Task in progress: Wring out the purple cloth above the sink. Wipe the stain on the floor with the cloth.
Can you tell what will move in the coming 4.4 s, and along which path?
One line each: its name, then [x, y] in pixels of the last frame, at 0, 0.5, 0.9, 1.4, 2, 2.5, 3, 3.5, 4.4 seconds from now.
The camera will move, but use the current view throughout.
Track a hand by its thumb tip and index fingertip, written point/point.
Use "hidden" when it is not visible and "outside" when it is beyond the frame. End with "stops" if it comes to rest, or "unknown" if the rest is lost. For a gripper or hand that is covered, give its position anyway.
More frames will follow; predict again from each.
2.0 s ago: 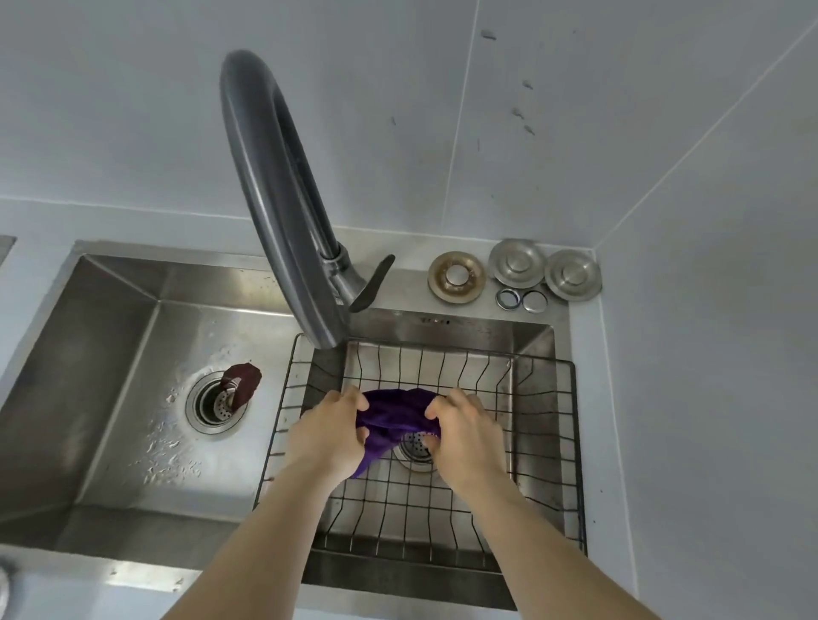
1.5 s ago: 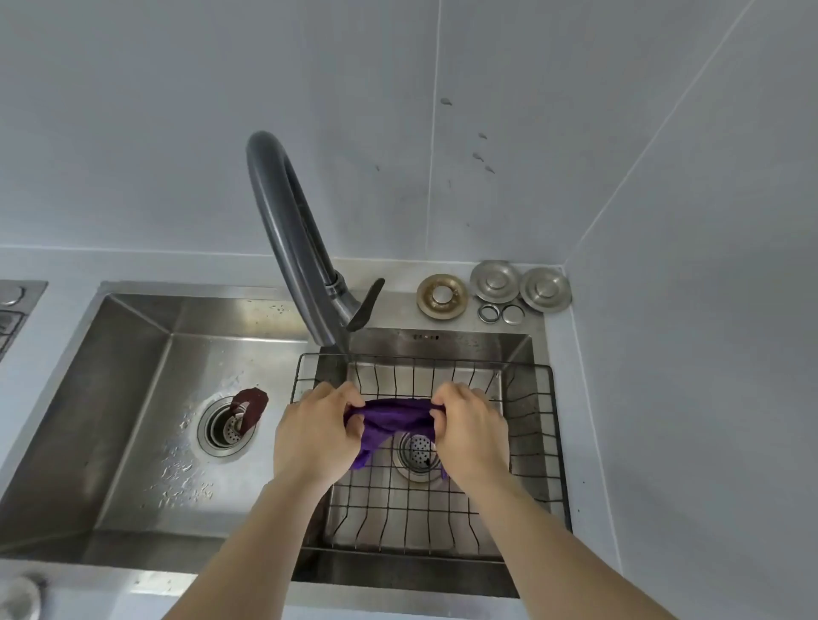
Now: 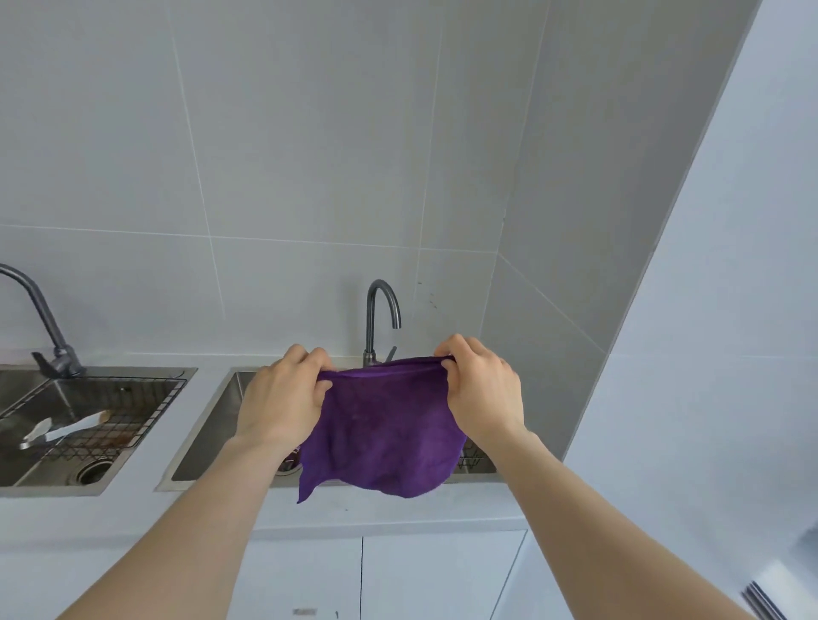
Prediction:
purple cloth: [382, 426] [476, 499] outside outside outside outside outside outside outside
left hand: [326, 377]/[328, 371] [413, 447]/[400, 441] [501, 597]/[493, 596] outside outside outside outside outside outside
right hand: [456, 360]/[445, 357] [559, 427]/[542, 420] [673, 561]/[647, 554] outside outside outside outside outside outside

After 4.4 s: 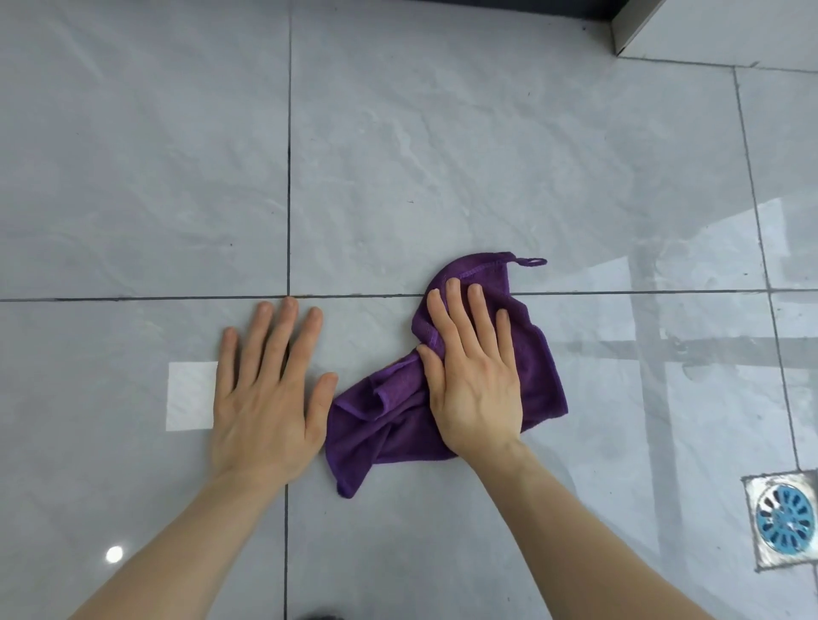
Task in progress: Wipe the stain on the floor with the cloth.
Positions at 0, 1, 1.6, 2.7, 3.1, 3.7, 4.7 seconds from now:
purple cloth: [441, 384] [417, 373] [471, 314] [462, 405] [454, 451] [462, 386] [432, 414]
right hand: [428, 342]/[439, 294] [331, 414]/[341, 338] [413, 297]/[439, 250] [446, 455]/[458, 394] [473, 395]/[523, 437] [386, 379]/[414, 328] [358, 451]/[362, 396]

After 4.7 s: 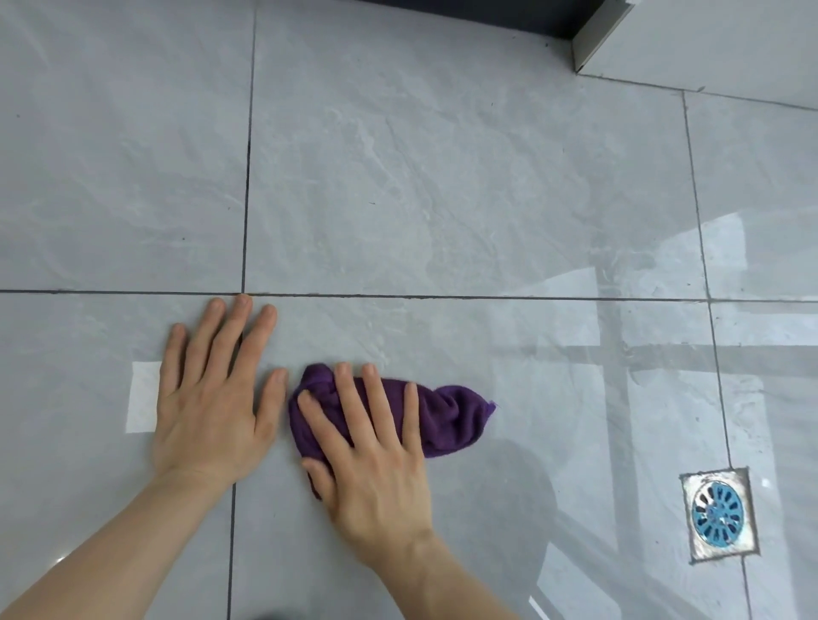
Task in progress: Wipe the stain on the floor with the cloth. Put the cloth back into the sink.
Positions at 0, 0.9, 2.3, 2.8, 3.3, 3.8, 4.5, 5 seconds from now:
purple cloth: [387, 414] [405, 457] hidden hidden hidden hidden hidden hidden
left hand: [274, 370]/[257, 309] [364, 527]/[384, 435] unknown
right hand: [311, 451]/[317, 396] [371, 515]/[426, 425] unknown

